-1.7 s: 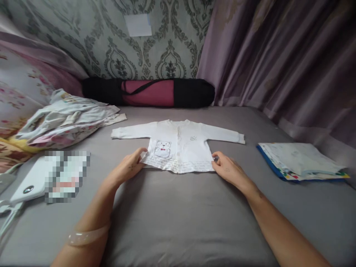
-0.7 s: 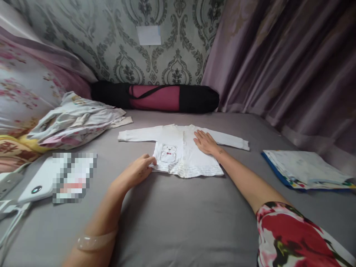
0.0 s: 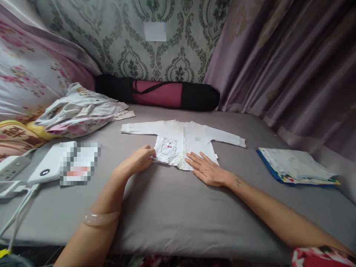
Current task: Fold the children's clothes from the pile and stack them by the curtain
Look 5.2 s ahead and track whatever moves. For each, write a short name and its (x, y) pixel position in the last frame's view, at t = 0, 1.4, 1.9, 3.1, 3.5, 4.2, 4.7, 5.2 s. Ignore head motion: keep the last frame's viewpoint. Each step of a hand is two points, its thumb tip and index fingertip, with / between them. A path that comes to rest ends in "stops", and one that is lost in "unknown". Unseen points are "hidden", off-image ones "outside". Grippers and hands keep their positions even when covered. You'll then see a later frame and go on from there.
left hand: (149, 159)/(155, 160) (188, 169)/(186, 170) (154, 162)/(158, 151) (154, 156)/(151, 162) (151, 159)/(153, 159) (152, 153)/(153, 151) (163, 163)/(167, 159) (162, 161)/(167, 158)
right hand: (194, 172)/(185, 160) (190, 158)/(188, 160) (173, 149)/(167, 145) (161, 143)/(161, 140) (158, 150)/(162, 140) (167, 171)/(159, 161) (185, 162)/(186, 151) (179, 133)/(183, 127)

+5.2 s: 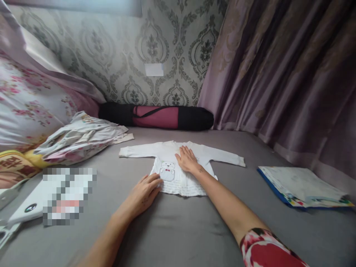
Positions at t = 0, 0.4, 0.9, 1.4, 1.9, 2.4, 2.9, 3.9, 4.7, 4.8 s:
left hand: (159, 187)/(164, 183) (159, 188)/(164, 183) (158, 187)/(163, 180) (158, 187)/(163, 176) (159, 186)/(162, 179) (159, 184)/(162, 179) (157, 184)/(161, 180) (191, 166)/(193, 163) (202, 153)/(206, 150) (203, 154)/(205, 149)
right hand: (176, 155)/(180, 148) (174, 152)/(177, 150) (185, 146)/(191, 142) (163, 148)/(167, 142) (161, 148)/(164, 142) (159, 146)/(161, 142) (180, 172)/(184, 161) (218, 163)/(217, 166) (242, 159)/(241, 159) (241, 159)/(241, 159)

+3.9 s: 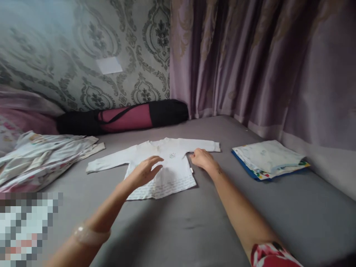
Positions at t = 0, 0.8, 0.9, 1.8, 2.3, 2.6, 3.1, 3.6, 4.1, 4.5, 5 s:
left hand: (161, 166)/(165, 161) (178, 147)/(182, 143) (179, 148)/(182, 142) (182, 151)/(182, 139) (184, 147)/(182, 142) (174, 140)/(176, 137) (149, 141)/(154, 144) (152, 147)/(156, 142) (149, 149)/(153, 143) (146, 154)/(151, 148) (146, 158)/(149, 151)
right hand: (192, 155)/(194, 157) (218, 144)/(218, 144) (217, 144)/(218, 143) (196, 121)/(196, 122) (188, 124)/(188, 125) (184, 125)/(184, 126) (156, 137)/(155, 138) (183, 132)/(179, 132) (170, 144)/(176, 139) (170, 145)/(176, 139) (168, 144)/(172, 138)

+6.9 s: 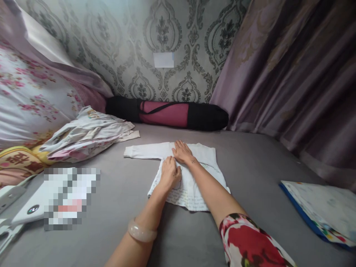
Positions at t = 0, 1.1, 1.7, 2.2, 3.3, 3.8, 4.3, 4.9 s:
left hand: (177, 167)/(177, 159) (177, 166)/(177, 160) (174, 162)/(174, 156) (166, 160)/(164, 158) (176, 166)/(174, 157) (176, 165)/(175, 158) (181, 166)/(177, 161) (182, 168)/(178, 162)
right hand: (173, 148)/(176, 142) (193, 146)/(197, 141) (204, 144)/(205, 141) (202, 151)/(205, 146) (125, 161)/(127, 157) (167, 132)/(169, 129) (196, 144)/(195, 142) (203, 152)/(202, 147)

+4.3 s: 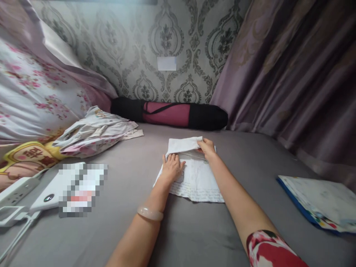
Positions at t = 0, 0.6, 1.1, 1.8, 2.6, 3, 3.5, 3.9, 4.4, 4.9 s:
left hand: (184, 162)/(180, 158) (185, 164)/(181, 159) (185, 164)/(180, 156) (185, 166)/(180, 159) (166, 165)/(172, 165) (168, 160)/(173, 161) (172, 163)/(178, 160) (174, 164)/(177, 161) (174, 164)/(177, 161) (177, 161)/(178, 155)
right hand: (197, 142)/(196, 140) (204, 149)/(203, 145) (187, 151)/(187, 145) (178, 149)/(177, 144) (165, 147)/(169, 141) (170, 143)/(173, 138) (177, 145)/(179, 141) (187, 145)/(191, 141) (195, 143)/(198, 140) (188, 147)/(188, 141)

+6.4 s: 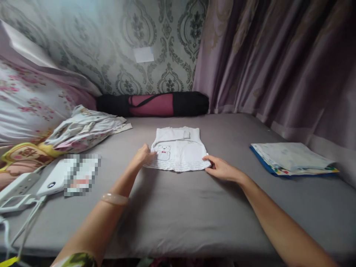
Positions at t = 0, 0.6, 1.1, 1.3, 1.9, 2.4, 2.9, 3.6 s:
left hand: (156, 152)/(150, 149) (145, 165)/(154, 155) (148, 161)/(158, 159) (148, 161)/(158, 160) (149, 155)/(152, 155) (157, 138)/(157, 142) (155, 141)/(154, 140) (178, 147)/(177, 141)
right hand: (207, 169)/(202, 161) (211, 163)/(197, 157) (211, 162)/(197, 158) (214, 162)/(199, 159) (211, 157)/(204, 157) (201, 138)/(200, 138) (202, 143)/(204, 135) (180, 148)/(178, 140)

